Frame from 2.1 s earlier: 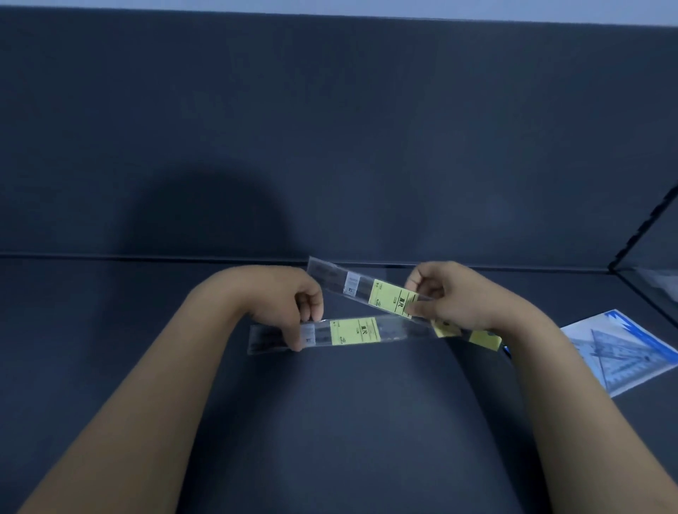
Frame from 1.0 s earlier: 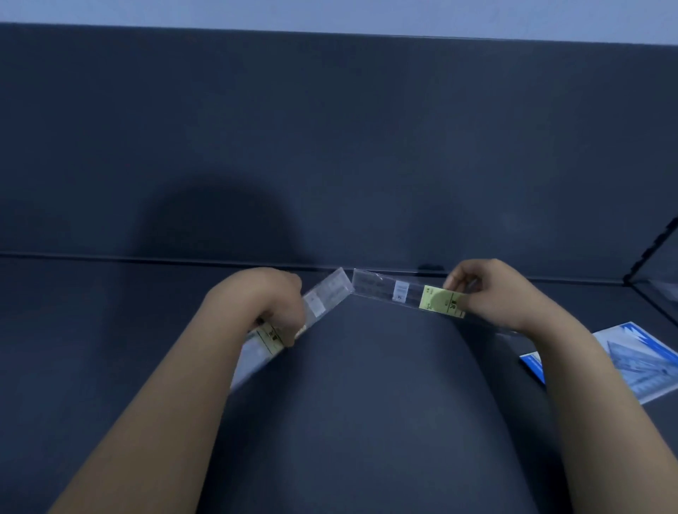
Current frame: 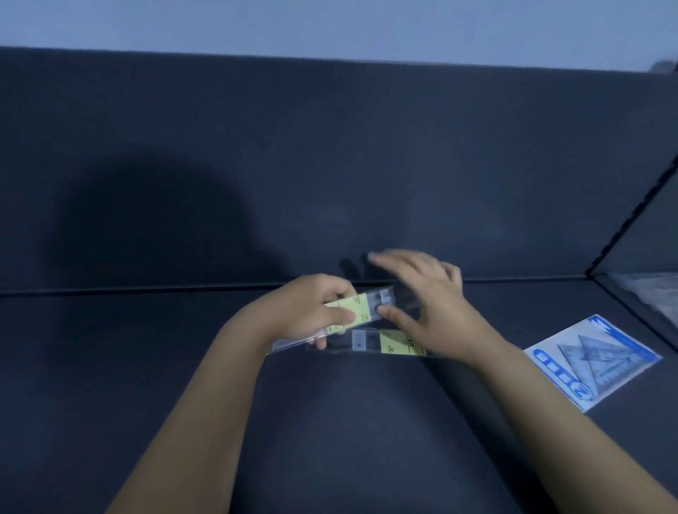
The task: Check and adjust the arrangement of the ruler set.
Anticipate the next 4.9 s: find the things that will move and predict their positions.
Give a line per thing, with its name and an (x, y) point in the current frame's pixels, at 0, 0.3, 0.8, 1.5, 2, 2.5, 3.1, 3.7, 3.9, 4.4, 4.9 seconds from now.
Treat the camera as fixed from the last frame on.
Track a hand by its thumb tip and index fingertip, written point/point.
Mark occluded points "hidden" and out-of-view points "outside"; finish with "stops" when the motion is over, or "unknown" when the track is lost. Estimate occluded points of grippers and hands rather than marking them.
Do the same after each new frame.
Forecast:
clear ruler in yellow-labelled sleeve: (337, 315) (448, 336) outside outside outside outside hidden hidden hidden hidden hidden
clear ruler in yellow-labelled sleeve: (403, 343) (403, 343) (403, 343) (403, 343) (403, 343) (403, 343) (403, 343) (403, 343) (403, 343) (393, 340) (401, 369)
blue and white set square packet: (588, 362) (588, 362) (588, 362) (588, 362) (588, 362) (588, 362) (588, 362) (588, 362) (535, 340) (483, 370) (526, 377)
left hand: (353, 316)/(353, 317) (402, 335)/(414, 331) outside outside outside outside outside outside (514, 479)/(424, 429) (411, 337)/(387, 332) (401, 398)/(392, 357)
right hand: (379, 308)/(370, 263) (511, 334)/(511, 339) outside outside outside outside outside (632, 412)/(591, 358) (541, 383)/(511, 339) (499, 409)/(470, 386) (532, 407)/(525, 357)

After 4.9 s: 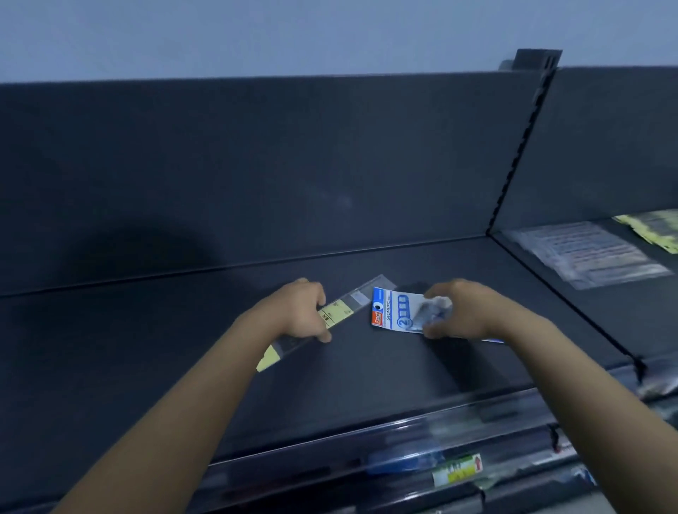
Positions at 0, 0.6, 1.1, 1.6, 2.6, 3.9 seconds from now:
clear ruler in yellow-labelled sleeve: (328, 317) (322, 301) (441, 250) outside outside hidden
blue and white set square packet: (432, 315) (436, 310) (541, 295) outside outside outside
left hand: (328, 337)/(322, 309) (312, 310)/(315, 309) (431, 258)/(440, 258) outside outside outside
right hand: (423, 328)/(423, 295) (434, 329)/(448, 303) (567, 289)/(563, 284) outside outside outside

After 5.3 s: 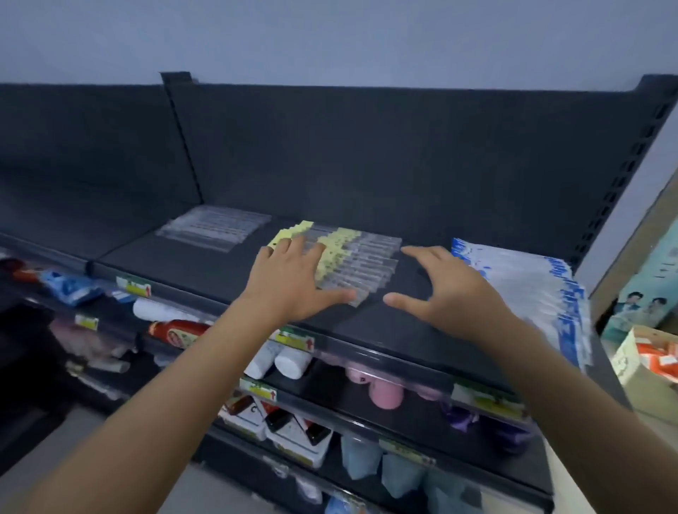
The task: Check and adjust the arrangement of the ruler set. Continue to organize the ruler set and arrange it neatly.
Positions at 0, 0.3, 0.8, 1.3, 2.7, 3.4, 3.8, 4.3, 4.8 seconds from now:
stack of clear rulers with red markings: (214, 227) (214, 227) (214, 227) (214, 227) (222, 220) (228, 221) (217, 213) (227, 213) (230, 215)
left hand: (356, 289)/(323, 237) (199, 288)/(176, 231) (137, 236)/(140, 202) (153, 199)/(162, 173) (191, 224)/(209, 193) (197, 224)/(213, 200) (194, 222)/(203, 204) (204, 219)/(209, 202) (206, 219)/(214, 200)
right hand: (382, 296)/(400, 245) (230, 269)/(255, 222) (169, 231)/(189, 178) (186, 212)/(206, 179) (207, 231)/(255, 205) (212, 229)/(242, 221) (212, 225)/(226, 204) (226, 220)/(239, 200) (234, 228)/(241, 202)

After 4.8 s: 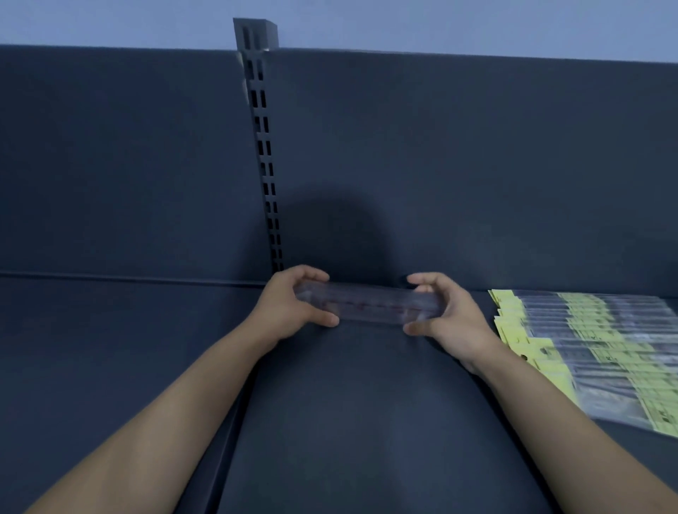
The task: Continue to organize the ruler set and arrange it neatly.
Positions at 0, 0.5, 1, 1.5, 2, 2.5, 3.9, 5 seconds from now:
stack of clear rulers with red markings: (369, 303) (367, 300) (364, 297) (362, 304) (365, 296) (366, 300) (361, 344) (371, 342)
left hand: (339, 325)/(330, 280) (319, 259)/(319, 264) (306, 248)/(323, 270) (298, 310)/(302, 296) (306, 306)/(290, 266) (331, 322)/(315, 254) (359, 318)/(335, 286) (361, 321)/(346, 290)
right hand: (405, 333)/(405, 281) (410, 283)/(418, 267) (383, 319)/(410, 271) (409, 328)/(408, 303) (409, 313)/(421, 268) (408, 325)/(404, 274) (372, 317)/(383, 286) (392, 326)/(399, 296)

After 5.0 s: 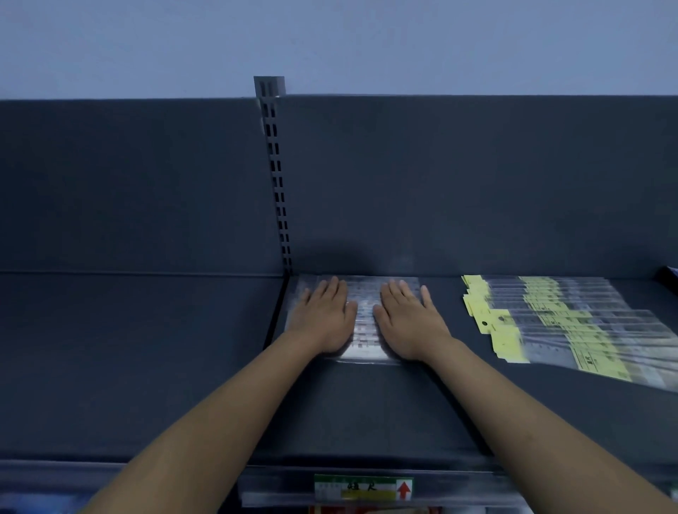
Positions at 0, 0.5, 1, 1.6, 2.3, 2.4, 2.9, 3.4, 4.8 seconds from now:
stack of clear rulers with red markings: (363, 318) (360, 329) (360, 335) (366, 336) (370, 331) (369, 332) (356, 329) stops
stack of yellow-labelled rulers: (567, 324) (567, 324) (567, 324) (567, 324) (567, 324) (567, 324) (567, 324) (527, 321) (524, 314)
left hand: (354, 299)/(342, 277) (354, 319)/(338, 290) (340, 319)/(334, 291) (345, 350)/(349, 316) (343, 327)/(343, 336) (355, 332)/(345, 310) (436, 327)/(411, 309) (562, 361)/(506, 287) (546, 338)/(530, 305)
right hand: (378, 302)/(385, 281) (376, 322)/(383, 292) (380, 330)/(394, 296) (389, 362)/(394, 313) (413, 335)/(409, 316) (406, 342)/(413, 302) (478, 366)/(487, 302) (658, 381)/(633, 295) (638, 334)/(635, 304)

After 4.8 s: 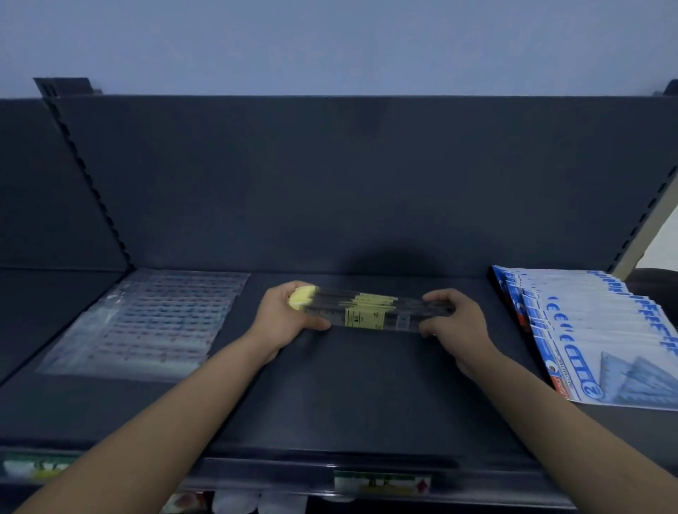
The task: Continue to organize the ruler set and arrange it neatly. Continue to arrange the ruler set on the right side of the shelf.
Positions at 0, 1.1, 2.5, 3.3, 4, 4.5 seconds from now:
left hand: (328, 333)/(321, 300) (343, 291)/(326, 290) (304, 259)/(313, 273) (327, 299)/(320, 284) (289, 252)/(302, 271) (346, 296)/(328, 282)
right hand: (421, 330)/(421, 301) (381, 331)/(412, 285) (430, 270)/(432, 269) (412, 280)/(424, 278) (435, 274)/(430, 270) (404, 291)/(414, 269)

